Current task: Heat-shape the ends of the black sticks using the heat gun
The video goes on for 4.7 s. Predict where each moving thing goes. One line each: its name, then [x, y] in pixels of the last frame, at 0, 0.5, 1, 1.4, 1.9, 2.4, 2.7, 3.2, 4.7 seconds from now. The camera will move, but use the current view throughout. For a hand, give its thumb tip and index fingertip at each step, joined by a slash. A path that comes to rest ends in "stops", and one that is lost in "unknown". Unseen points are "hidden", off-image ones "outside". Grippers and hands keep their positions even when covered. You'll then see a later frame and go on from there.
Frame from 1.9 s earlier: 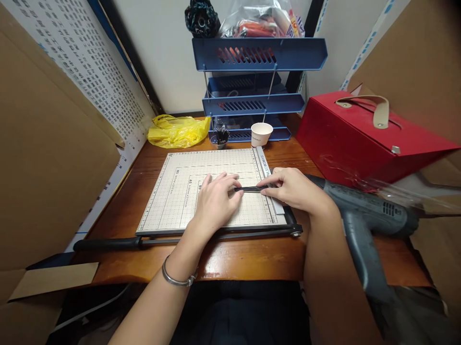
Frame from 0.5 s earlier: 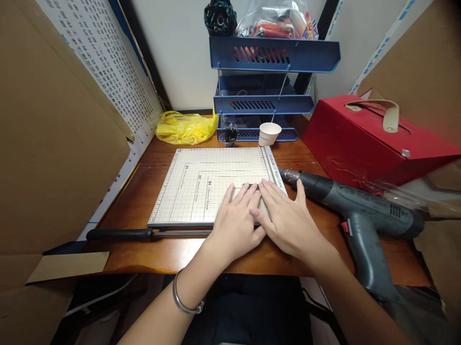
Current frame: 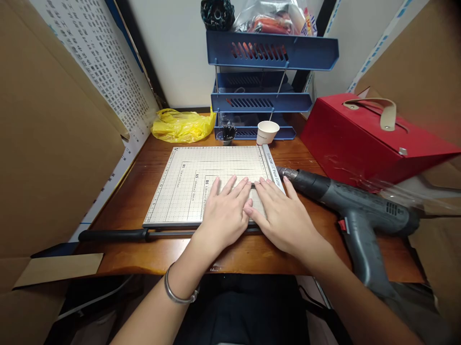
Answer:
left hand: [251, 200]/[252, 182] [248, 201]/[237, 178] [251, 201]/[243, 181] [248, 202]/[238, 181] stops

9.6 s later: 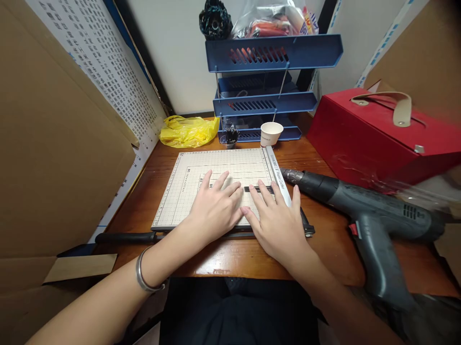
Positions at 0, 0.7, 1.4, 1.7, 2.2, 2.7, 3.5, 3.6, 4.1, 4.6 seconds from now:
bundle of thin black sticks: [249, 189] [249, 190] [249, 190] [249, 190] [248, 189] [255, 188] [263, 190] [264, 189] [274, 190] [275, 190]
left hand: [245, 205]/[243, 190] [246, 204]/[241, 188] [244, 204]/[242, 189] [245, 204]/[243, 191] [242, 204]/[241, 195] [250, 202]/[249, 188] [268, 213]/[258, 187] [268, 214]/[259, 187] [285, 220]/[270, 189] [283, 222]/[271, 189]
right hand: [244, 206]/[250, 186] [244, 206]/[250, 186] [245, 206]/[251, 187] [244, 206]/[251, 186] [243, 207]/[250, 186] [245, 206]/[251, 187] [291, 192]/[295, 171] [301, 193]/[291, 184] [283, 194]/[282, 189] [285, 192]/[282, 185]

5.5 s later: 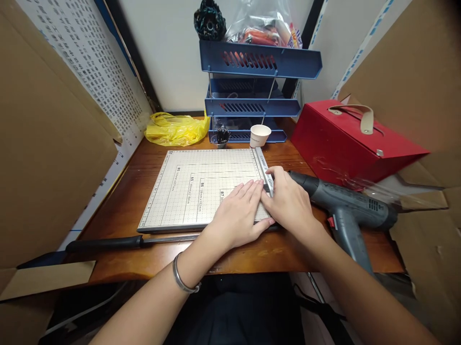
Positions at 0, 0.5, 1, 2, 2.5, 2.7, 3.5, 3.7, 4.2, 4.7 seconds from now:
dark gray heat gun: [345, 205] [345, 205] [345, 205] [345, 205] [352, 206] [376, 205] [389, 194] [391, 209] [413, 228] [403, 224]
left hand: [275, 220]/[261, 185] [276, 220]/[260, 185] [276, 221]/[260, 185] [280, 225]/[264, 184] [280, 226]/[270, 181] [280, 221]/[274, 180] [309, 210]/[308, 198] [240, 167]/[258, 167] [199, 152]/[229, 146] [218, 168]/[230, 165]
right hand: [264, 186]/[268, 176] [261, 185]/[270, 175] [275, 191]/[285, 178] [343, 222]/[345, 231] [335, 218]/[345, 228] [354, 225]/[357, 233] [356, 226]/[352, 245] [360, 235]/[356, 249] [375, 253]/[400, 273] [366, 249]/[386, 260]

